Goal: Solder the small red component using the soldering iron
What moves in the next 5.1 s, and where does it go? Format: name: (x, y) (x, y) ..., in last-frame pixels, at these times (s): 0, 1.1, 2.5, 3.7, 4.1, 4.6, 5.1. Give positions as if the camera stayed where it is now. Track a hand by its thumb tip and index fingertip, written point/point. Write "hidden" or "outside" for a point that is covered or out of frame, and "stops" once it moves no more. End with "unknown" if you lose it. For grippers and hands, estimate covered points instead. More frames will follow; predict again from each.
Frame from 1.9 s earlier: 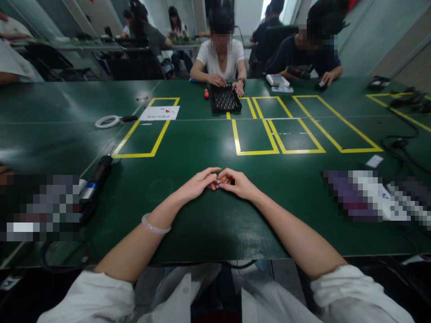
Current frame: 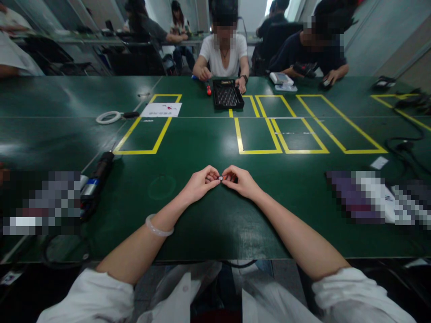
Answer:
black and blue soldering iron: (96, 180) (97, 181) (228, 158) (229, 158) (219, 160) (153, 165) (139, 168)
small red component: (221, 179) (221, 178) (222, 179) (220, 175) (205, 177) (144, 186) (135, 182)
left hand: (221, 181)/(219, 178) (105, 203)/(87, 199) (215, 181)/(219, 166) (223, 177)/(219, 164) (211, 180)/(207, 167) (150, 185)/(139, 175) unknown

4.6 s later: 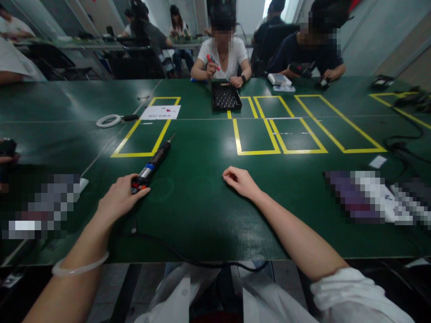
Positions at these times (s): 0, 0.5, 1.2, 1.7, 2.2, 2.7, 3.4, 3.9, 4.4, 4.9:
black and blue soldering iron: (150, 167) (135, 170) (100, 178) stops
small red component: (143, 188) (134, 184) (117, 178) (223, 169) (221, 176) (221, 174) (220, 175) (221, 176) stops

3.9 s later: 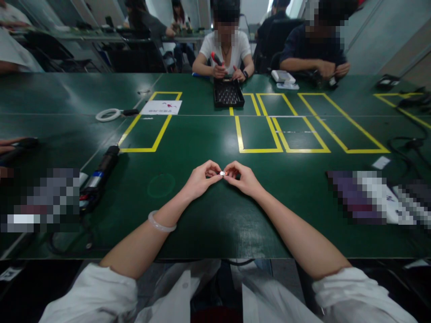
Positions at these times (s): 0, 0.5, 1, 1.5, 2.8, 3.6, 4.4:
black and blue soldering iron: (98, 174) (98, 174) (96, 175) (94, 175) (218, 153) (220, 156) (223, 159)
small red component: (223, 173) (222, 176) (222, 176) (221, 176) (216, 175) stops
left hand: (224, 176)/(221, 173) (202, 164)/(204, 159) (110, 192)/(93, 182) (101, 192)/(89, 184) (214, 179)/(217, 162) stops
right hand: (224, 178)/(225, 174) (224, 179)/(226, 176) (224, 179)/(225, 176) (223, 179)/(224, 176) (218, 178)/(222, 174) (217, 179)/(214, 178) (220, 181)/(220, 183)

